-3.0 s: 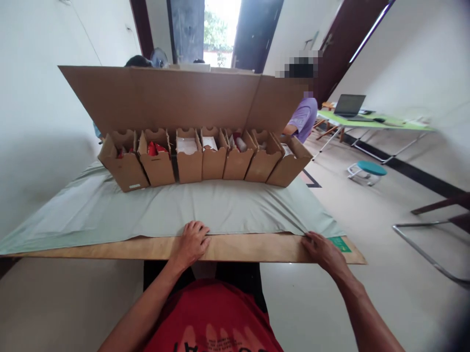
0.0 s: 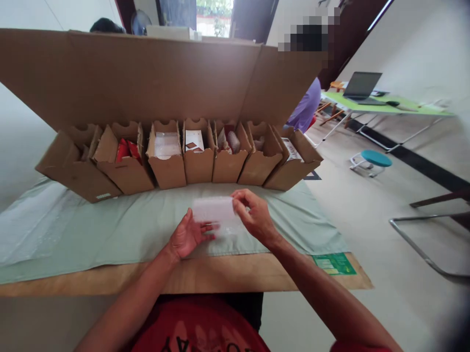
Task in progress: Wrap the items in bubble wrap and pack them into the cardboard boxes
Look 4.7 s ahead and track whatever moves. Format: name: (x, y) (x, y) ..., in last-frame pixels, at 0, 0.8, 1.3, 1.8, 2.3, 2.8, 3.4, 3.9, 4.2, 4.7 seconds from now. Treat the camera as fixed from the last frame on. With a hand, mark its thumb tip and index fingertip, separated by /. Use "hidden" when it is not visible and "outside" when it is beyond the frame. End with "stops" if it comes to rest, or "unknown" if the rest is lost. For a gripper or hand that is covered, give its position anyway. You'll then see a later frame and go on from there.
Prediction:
bubble wrap sheet: (216, 215) (199, 230) (192, 230) (192, 230) (192, 230) (192, 230) (192, 230) (192, 230) (192, 230) hidden
bubble wrap sheet: (258, 144) (258, 144) (258, 144) (262, 134) (209, 204) (198, 226) (200, 223) (200, 223) hidden hidden
bubble wrap sheet: (233, 141) (233, 141) (233, 141) (233, 141) (233, 141) (233, 141) (233, 141) (251, 112) (207, 212) (198, 222)
left hand: (192, 206)/(209, 212) (187, 231)/(191, 230) (165, 226)/(167, 218) (149, 225)/(151, 216) (188, 213)/(198, 207) (169, 229)/(172, 219) (172, 230)/(174, 221) (177, 225)/(180, 220) (194, 216)/(194, 210) (184, 228)/(185, 227)
right hand: (233, 199)/(236, 204) (222, 204)/(225, 192) (285, 153)/(279, 151) (264, 126)/(265, 128) (225, 212)/(224, 219) (228, 220)/(233, 232) (248, 142)/(251, 146) (259, 121)/(259, 128) (230, 213)/(229, 222) (219, 219)/(222, 207)

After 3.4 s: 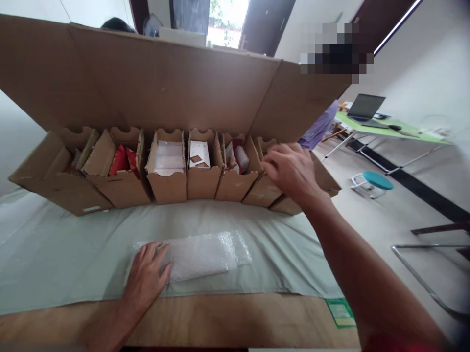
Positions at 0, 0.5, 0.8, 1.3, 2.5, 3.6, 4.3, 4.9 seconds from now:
bubble wrap sheet: (242, 157) (270, 134) (208, 246) (196, 256) (174, 259) (174, 259) (174, 259) hidden
bubble wrap sheet: hidden hidden hidden hidden (194, 168) (185, 291) (202, 257) (167, 281)
left hand: (165, 257)/(167, 246) (170, 257)/(175, 248) (193, 252)/(192, 237) (178, 264)/(180, 259) (190, 264)/(191, 252) (160, 295)/(174, 275) (193, 333)/(177, 257) (122, 264)/(126, 255)
right hand: (260, 164)/(262, 167) (278, 146)/(276, 151) (236, 250)/(233, 259) (220, 250)/(224, 235) (202, 170)/(201, 170) (203, 280)/(207, 276) (212, 263)/(216, 260) (198, 299)/(203, 298)

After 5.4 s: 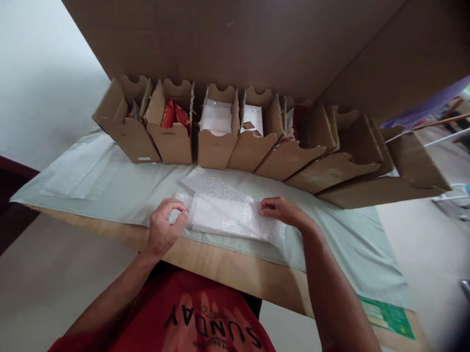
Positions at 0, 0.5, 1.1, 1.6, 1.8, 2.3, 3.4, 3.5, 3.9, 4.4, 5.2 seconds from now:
bubble wrap sheet: (217, 117) (217, 117) (217, 117) (217, 108) (228, 90) (238, 210) (231, 210) (231, 210) (231, 210) (231, 210) hidden
bubble wrap sheet: hidden hidden hidden hidden hidden hidden hidden hidden (183, 128) (235, 230) (225, 228)
left hand: (184, 209)/(185, 211) (183, 177)/(184, 181) (220, 226)/(221, 206) (223, 232)/(223, 209) (222, 229)/(218, 204) (202, 205)/(199, 196) (223, 234)/(225, 214) (222, 234)/(225, 213) (216, 228)/(213, 206) (232, 238)/(230, 222) (213, 213)/(206, 213)
right hand: (259, 212)/(262, 214) (270, 207)/(267, 206) (248, 132)/(241, 135) (220, 122)/(217, 126) (235, 85)/(232, 91) (277, 200)/(259, 208) (175, 130)/(174, 132) unknown

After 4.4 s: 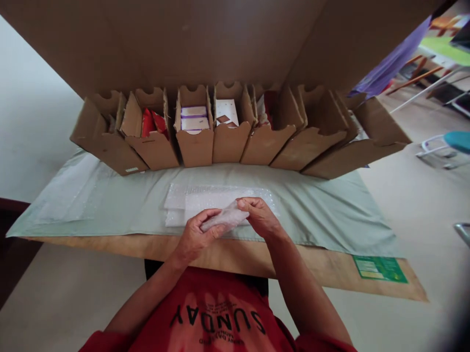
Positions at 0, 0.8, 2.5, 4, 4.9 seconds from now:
bubble wrap sheet: (225, 217) (216, 217) (207, 200) hidden hidden
bubble wrap sheet: hidden hidden hidden (229, 215) (227, 202)
left hand: (224, 225)/(222, 212) (201, 206)/(197, 207) (205, 217)/(205, 200) (202, 220)/(196, 217) (181, 208)/(177, 211)
right hand: (235, 200)/(242, 215) (263, 204)/(254, 197) (106, 142)/(109, 140) (285, 238)/(279, 221) (269, 201)/(276, 199)

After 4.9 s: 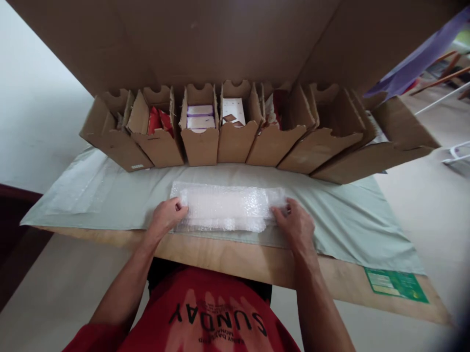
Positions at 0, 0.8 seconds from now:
left hand: (183, 208)/(179, 211) (212, 206)/(211, 199)
right hand: (273, 205)/(281, 203) (245, 224)/(243, 215)

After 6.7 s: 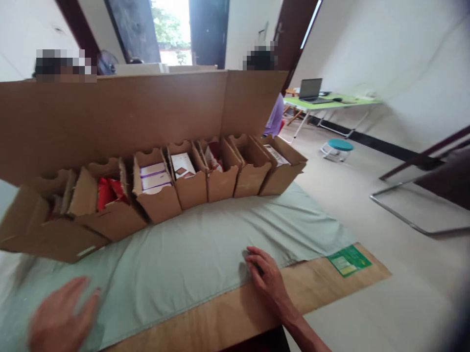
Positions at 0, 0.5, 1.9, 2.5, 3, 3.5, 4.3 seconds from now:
cardboard box with Su-per Meal carton: (282, 166) (282, 166) (303, 247) (241, 224) (240, 223) (259, 209) (275, 210)
left hand: (103, 314)/(120, 281) (197, 283)/(197, 270) (254, 254)/(237, 242) (219, 262)/(206, 247) (216, 264)/(207, 249) (233, 242)/(223, 228) (239, 230)/(236, 216)
right hand: (249, 261)/(243, 260) (295, 191)/(297, 174) (390, 246)/(387, 245) (268, 195)/(266, 183) (271, 192)/(265, 187) (290, 221)/(272, 210) (315, 246)/(309, 224)

